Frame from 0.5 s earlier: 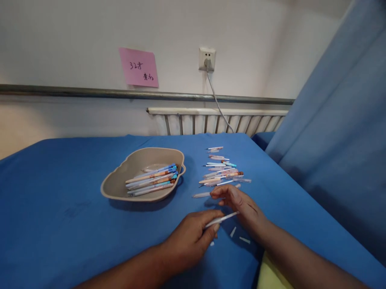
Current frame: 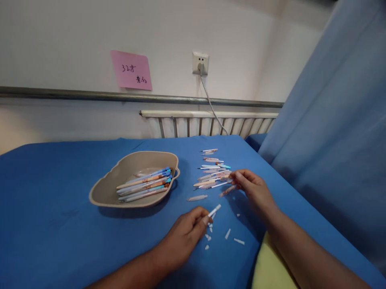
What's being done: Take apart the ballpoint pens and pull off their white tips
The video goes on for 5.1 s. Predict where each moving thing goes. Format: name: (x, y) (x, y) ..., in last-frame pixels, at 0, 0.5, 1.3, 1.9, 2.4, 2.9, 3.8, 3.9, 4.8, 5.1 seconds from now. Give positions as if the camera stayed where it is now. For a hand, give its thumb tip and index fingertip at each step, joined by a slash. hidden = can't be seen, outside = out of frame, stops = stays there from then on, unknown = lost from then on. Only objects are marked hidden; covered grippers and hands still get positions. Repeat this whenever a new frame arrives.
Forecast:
frosted pen front barrel: (209, 215) (200, 204) (200, 211) (201, 216) (195, 209) (194, 209) (201, 212) stops
white ink refill: (215, 210) (206, 199) (209, 207) (211, 211) (207, 203) (207, 204) (206, 212) (207, 212) (207, 208) (209, 208)
translucent pink pen upper barrel: (229, 190) (227, 194) (222, 203) (221, 207) (225, 194) (224, 196) hidden hidden hidden hidden
long white plastic pen tip: (214, 217) (214, 217) (214, 217) (214, 217) (214, 217) (214, 217) (214, 217) (214, 217) (218, 209) (221, 201)
left hand: (212, 217)/(213, 228) (204, 205)/(206, 210) (203, 215)/(209, 214) (206, 218)/(212, 215) (202, 209)/(206, 212) (203, 210)/(207, 209) (205, 215)/(208, 217) stops
right hand: (235, 176)/(229, 179) (231, 196)/(227, 195) (220, 205)/(217, 207) (219, 212)/(215, 211) (226, 196)/(225, 196) (225, 197)/(224, 198) (222, 208)/(219, 206) (220, 215)/(215, 213) (219, 203)/(216, 200) (224, 197)/(222, 197)

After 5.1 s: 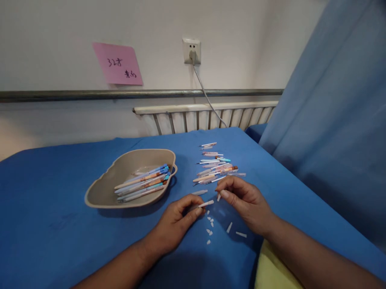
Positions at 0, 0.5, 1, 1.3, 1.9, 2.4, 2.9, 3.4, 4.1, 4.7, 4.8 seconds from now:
frosted pen front barrel: (200, 206) (203, 208) (204, 210) (205, 211) (201, 206) (201, 208) (195, 206) (194, 206) (195, 203) (192, 203) (192, 203)
white ink refill: (207, 204) (209, 205) (210, 205) (211, 206) (207, 201) (208, 203) (206, 200) (206, 201) (203, 195) stops
translucent pink pen upper barrel: hidden hidden hidden hidden hidden hidden hidden hidden (222, 201) (217, 194) (217, 194)
long white plastic pen tip: (219, 197) (217, 199) (217, 198) (216, 199) (214, 194) (214, 198) (214, 196) (218, 210) stops
left hand: (204, 210)/(206, 211) (206, 212)/(208, 216) (207, 214)/(209, 216) (208, 216)/(210, 217) (204, 211)/(206, 211) (204, 211)/(208, 212) (201, 209)/(206, 206) (200, 208)/(204, 208) (201, 206)/(204, 204) (199, 205)/(204, 201) (199, 205)/(205, 201)
right hand: (222, 192)/(219, 193) (221, 195)/(218, 195) (221, 195)/(220, 195) (220, 198)/(221, 200) (220, 197)/(212, 196) (221, 197)/(218, 200) (220, 196)/(218, 200) (221, 205)/(220, 206) (221, 195)/(219, 193) (221, 196)/(210, 195) (221, 196)/(210, 194)

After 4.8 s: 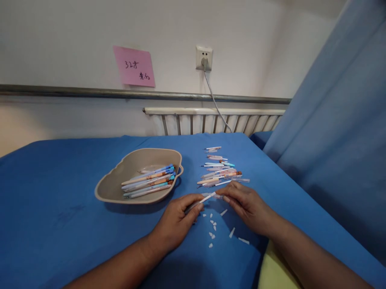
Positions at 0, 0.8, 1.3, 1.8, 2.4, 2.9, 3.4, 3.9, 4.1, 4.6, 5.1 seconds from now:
frosted pen front barrel: (197, 204) (204, 216) (202, 216) (206, 217) (202, 213) (202, 212) (201, 213) (203, 213) (201, 213) (201, 215) (193, 203)
white ink refill: (208, 197) (214, 213) (215, 213) (216, 214) (213, 211) (213, 211) (213, 212) (216, 210) (216, 211) (217, 212) (215, 199)
translucent pink pen upper barrel: (223, 197) (224, 212) (223, 211) (222, 213) (222, 210) (221, 210) (221, 212) (225, 209) (224, 210) (225, 212) (235, 196)
left hand: (204, 206)/(209, 203) (209, 219)/(215, 212) (209, 221)/(211, 215) (210, 216)/(210, 211) (210, 220)/(204, 220) (208, 218)/(204, 220) (208, 219)/(205, 218) (206, 219)/(209, 214) (208, 219)/(212, 216) (208, 220)/(212, 216) (201, 207)/(202, 209)
right hand: (226, 198)/(215, 196) (223, 211)/(217, 213) (223, 218)/(219, 215) (220, 219)/(216, 217) (222, 214)/(219, 215) (221, 212)/(219, 216) (221, 215)/(219, 217) (223, 215)/(218, 215) (223, 216)/(218, 215) (221, 216)/(217, 217) (234, 198)/(235, 202)

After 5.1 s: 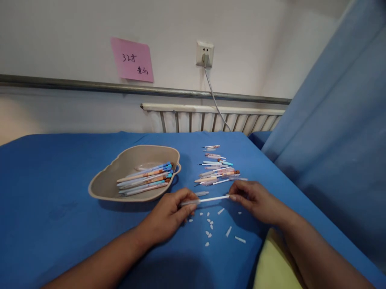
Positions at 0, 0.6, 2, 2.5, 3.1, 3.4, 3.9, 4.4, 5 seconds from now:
frosted pen front barrel: (190, 202) (197, 208) (203, 219) (199, 203) (198, 203) (197, 203) (193, 207) (199, 214) (199, 217)
white ink refill: (213, 198) (215, 202) (211, 216) (207, 196) (207, 197) (207, 197) (206, 199) (211, 211) (212, 213)
translucent pink pen upper barrel: (233, 196) (231, 199) (221, 212) (238, 212) (238, 212) (238, 212) (238, 212) hidden hidden
translucent pink pen upper barrel: (241, 179) (241, 179) (241, 179) (239, 179) (226, 188) (221, 194) (222, 195) (222, 209) (220, 210)
left hand: (199, 206)/(199, 208) (205, 212)/(209, 204) (208, 218)/(203, 224) (205, 202)/(201, 209) (204, 204)/(203, 208) (203, 204)/(203, 209) (202, 206)/(203, 210) (205, 220)/(208, 211) (209, 220)/(210, 215)
right hand: (231, 197)/(233, 201) (227, 202)/(227, 204) (218, 216)/(217, 216) (238, 182)/(235, 180) (233, 190)/(230, 190) (230, 200)/(224, 200) (231, 196)/(225, 198) (223, 211)/(215, 212) (221, 215)/(214, 214)

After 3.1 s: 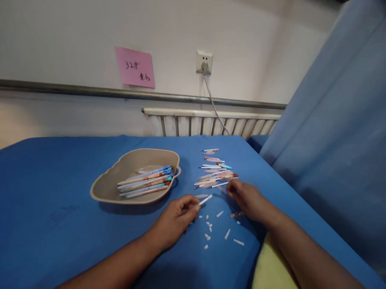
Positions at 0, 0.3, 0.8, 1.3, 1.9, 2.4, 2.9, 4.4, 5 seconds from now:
frosted pen front barrel: (197, 206) (196, 205) (192, 209) (198, 217) (198, 219) (202, 218) (198, 220) (199, 220) (195, 232)
white ink refill: (206, 200) (206, 200) (205, 202) (210, 213) (211, 215) (214, 213) (214, 214) hidden hidden
translucent pink pen upper barrel: (225, 190) (220, 196) (220, 197) (220, 210) (219, 212) (220, 210) (220, 212) (220, 213) (218, 217)
left hand: (203, 207)/(202, 211) (202, 206)/(202, 211) (201, 208)/(202, 213) (204, 222)/(207, 213) (208, 222)/(209, 218) (213, 221)/(210, 219) (212, 223)/(209, 218) (209, 224)/(209, 220) (208, 223)/(210, 217)
right hand: (231, 193)/(229, 193) (228, 202)/(223, 202) (229, 198)/(224, 201) (221, 213)/(214, 214) (219, 217)/(213, 216) (220, 216)/(213, 214) (221, 218)/(213, 217) (220, 220)/(214, 220) (217, 222)/(214, 223)

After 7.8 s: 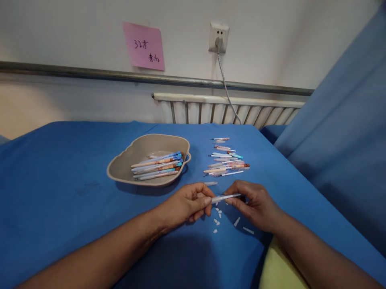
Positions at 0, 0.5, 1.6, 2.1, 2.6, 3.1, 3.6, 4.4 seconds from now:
frosted pen front barrel: (215, 200) (215, 199) (211, 202) (216, 204) (210, 186) stops
translucent pink pen upper barrel: (231, 196) (231, 197) (225, 203) (224, 207) (230, 193) (225, 197) stops
left hand: (216, 199)/(213, 200) (217, 195)/(212, 195) (213, 206)/(213, 207) (213, 211)/(220, 214) (212, 192)/(206, 180) (211, 190)/(209, 185) (213, 191)/(210, 186) (211, 190)/(208, 188)
right hand: (229, 200)/(226, 200) (228, 201)/(225, 201) (224, 207)/(223, 206) (226, 208)/(220, 204) (229, 200)/(220, 193) (226, 201)/(223, 204) (226, 199)/(224, 204) (221, 194)/(220, 203)

